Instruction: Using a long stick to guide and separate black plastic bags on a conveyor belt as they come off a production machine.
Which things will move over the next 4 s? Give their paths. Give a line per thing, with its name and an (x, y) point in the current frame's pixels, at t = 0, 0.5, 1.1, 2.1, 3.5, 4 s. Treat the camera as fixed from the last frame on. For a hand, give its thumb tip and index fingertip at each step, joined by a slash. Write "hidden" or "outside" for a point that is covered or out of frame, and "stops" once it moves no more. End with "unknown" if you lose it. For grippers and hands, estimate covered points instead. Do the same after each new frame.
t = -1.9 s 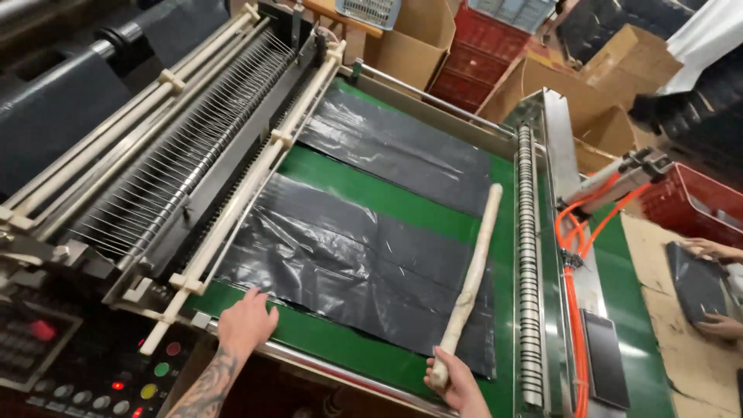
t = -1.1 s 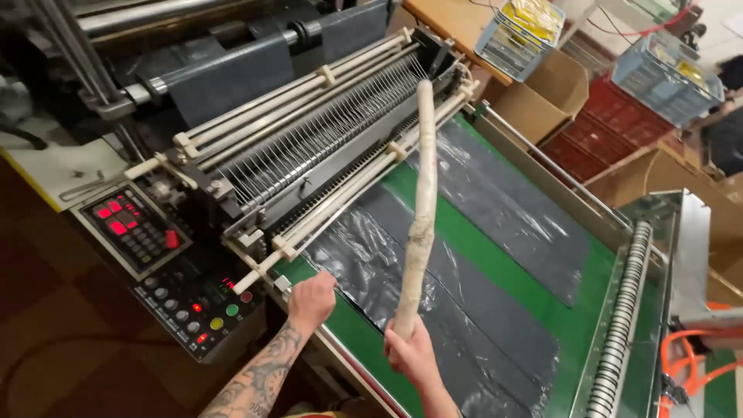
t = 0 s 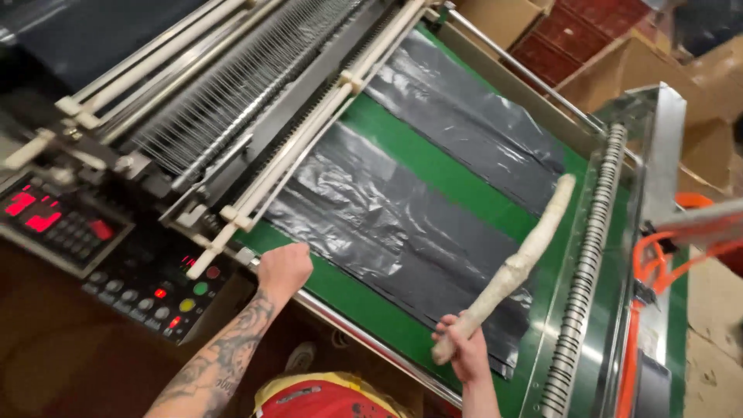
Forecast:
long pale wooden stick: (514, 269) (433, 161) (469, 231) (421, 160) (469, 215) (379, 169)
left hand: (297, 255)/(296, 268) (306, 252)/(307, 245) (308, 256)/(302, 243) (305, 255)/(295, 263) (309, 256)/(302, 250) (295, 253)/(294, 270)
right hand: (452, 328)/(462, 316) (388, 286)/(401, 268) (421, 293)/(434, 288) (389, 295)/(399, 286) (417, 326)/(426, 324) (364, 297)/(372, 289)

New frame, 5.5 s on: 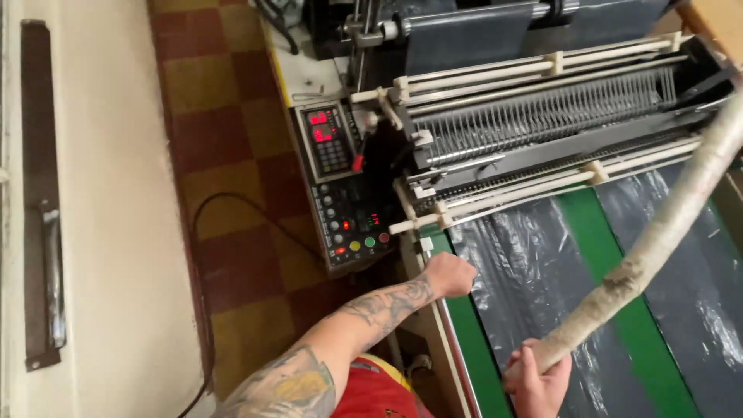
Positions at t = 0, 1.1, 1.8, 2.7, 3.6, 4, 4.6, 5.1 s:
long pale wooden stick: (644, 258) outside (653, 297) (587, 251) (631, 297) (618, 279) outside outside
right hand: (526, 348)/(543, 345) outside (523, 411)/(561, 413) (516, 401)/(558, 388) (526, 399)/(570, 389) (527, 383)/(569, 370) outside outside

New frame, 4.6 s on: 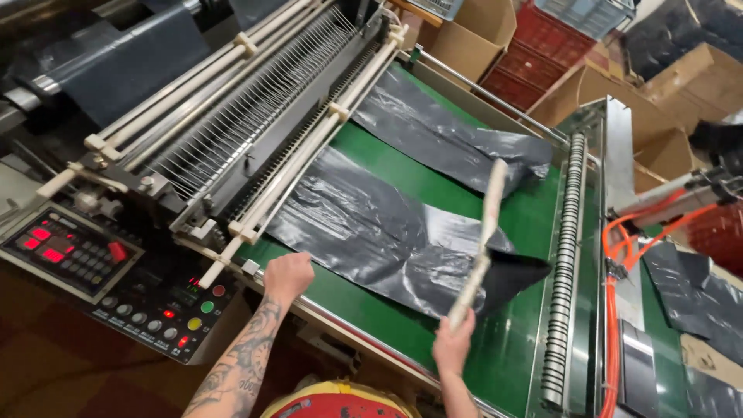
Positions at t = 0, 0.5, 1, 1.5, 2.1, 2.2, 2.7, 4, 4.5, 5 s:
long pale wooden stick: (485, 246) (509, 291) (460, 271) (383, 180) (435, 212) (465, 236) (470, 270) (500, 265) (451, 247) (391, 198)
right hand: (445, 319)/(468, 309) (460, 337)/(461, 343) (415, 335)/(423, 321) (373, 315)/(383, 313) (402, 298)/(411, 301) (426, 310)/(433, 316) (429, 332)/(438, 316) (453, 326)/(459, 332) (407, 323)/(415, 313) (376, 308)/(380, 292)

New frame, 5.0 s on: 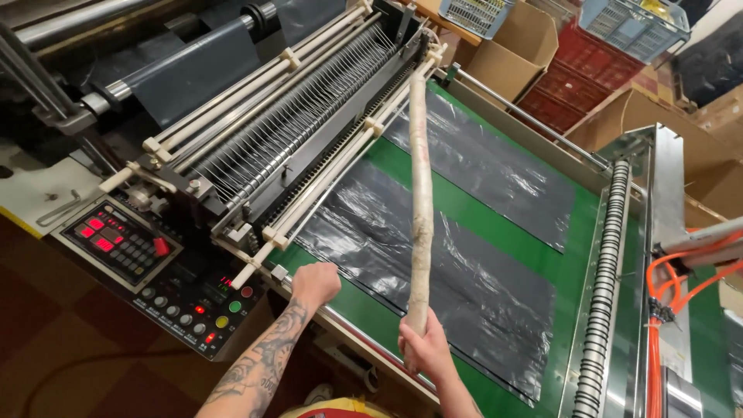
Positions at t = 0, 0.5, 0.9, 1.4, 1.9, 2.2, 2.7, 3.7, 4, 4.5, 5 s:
long pale wooden stick: (423, 215) (481, 257) (539, 314) (466, 215) (432, 216) (511, 273) (542, 321) (481, 201) (528, 292) (504, 291) (450, 201)
left hand: (326, 274)/(327, 287) (327, 273)/(326, 286) (329, 274)/(327, 287) (329, 276)/(327, 287) (327, 276)/(326, 286) (332, 276)/(332, 283) (327, 281)/(326, 293) (327, 292)/(326, 299) (325, 293)/(316, 302) (334, 287)/(323, 291) (334, 282)/(322, 287)
right hand: (400, 325)/(405, 309) (438, 324)/(446, 327) (482, 355)/(482, 359) (431, 325)/(436, 315) (411, 303)/(415, 300) (458, 336)/(468, 337) (487, 373)/(491, 376) (431, 295)/(433, 298) (473, 337)/(476, 342) (452, 358)/(461, 354) (409, 318)/(416, 315)

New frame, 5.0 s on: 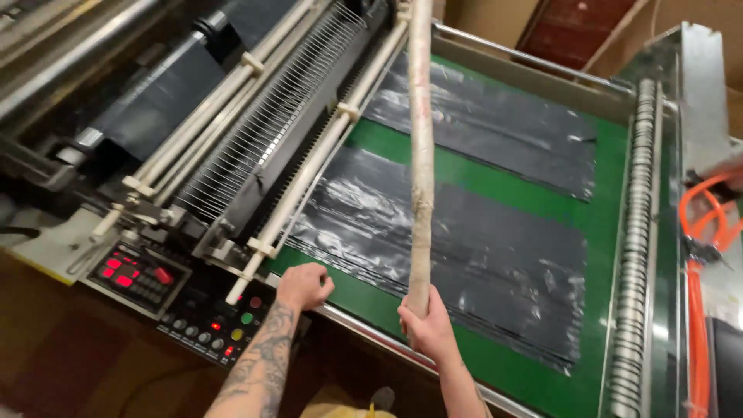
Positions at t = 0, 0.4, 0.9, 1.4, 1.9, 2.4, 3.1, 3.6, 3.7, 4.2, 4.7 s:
long pale wooden stick: (423, 174) (451, 207) (559, 276) (493, 200) (424, 182) (574, 277) (416, 151) (387, 153) (438, 184) (568, 278) (415, 188)
left hand: (328, 278)/(317, 284) (326, 275)/(315, 284) (329, 274)/(316, 289) (326, 272)/(312, 287) (325, 271)/(311, 284) (325, 271)/(312, 284) (321, 272)/(321, 271) (316, 271)/(319, 260) (318, 270)/(320, 257) (317, 268)/(319, 261) (316, 268)/(319, 265)
right hand: (398, 304)/(407, 300) (417, 292)/(426, 286) (497, 341)/(508, 343) (449, 329)/(460, 320) (401, 284)/(408, 280) (504, 339)/(514, 343) (405, 296)/(413, 287) (386, 271)/(397, 268) (416, 280)/(426, 280) (508, 338)/(515, 328) (413, 330)/(422, 324)

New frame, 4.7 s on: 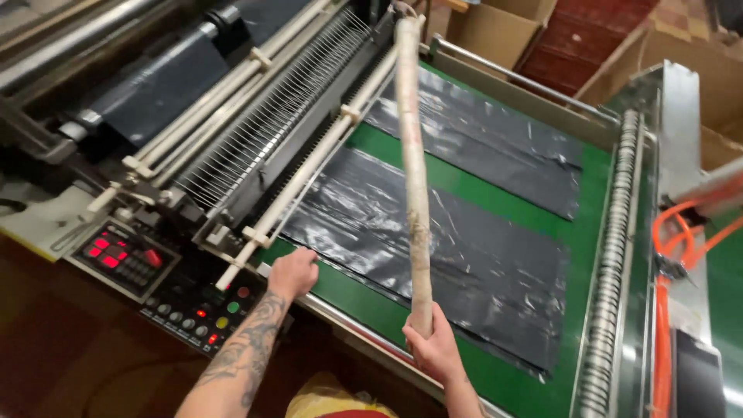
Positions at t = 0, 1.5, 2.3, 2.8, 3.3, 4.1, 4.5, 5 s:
long pale wooden stick: (416, 192) (516, 253) (430, 212) (456, 223) (446, 227) (416, 204) (457, 202) (524, 282)
right hand: (405, 328)/(413, 322) (458, 366)/(474, 339) (410, 339)/(431, 307) (417, 342)/(435, 320) (418, 340)/(438, 321) (398, 308)/(412, 286) (416, 277)/(428, 267) (463, 330)/(477, 331)

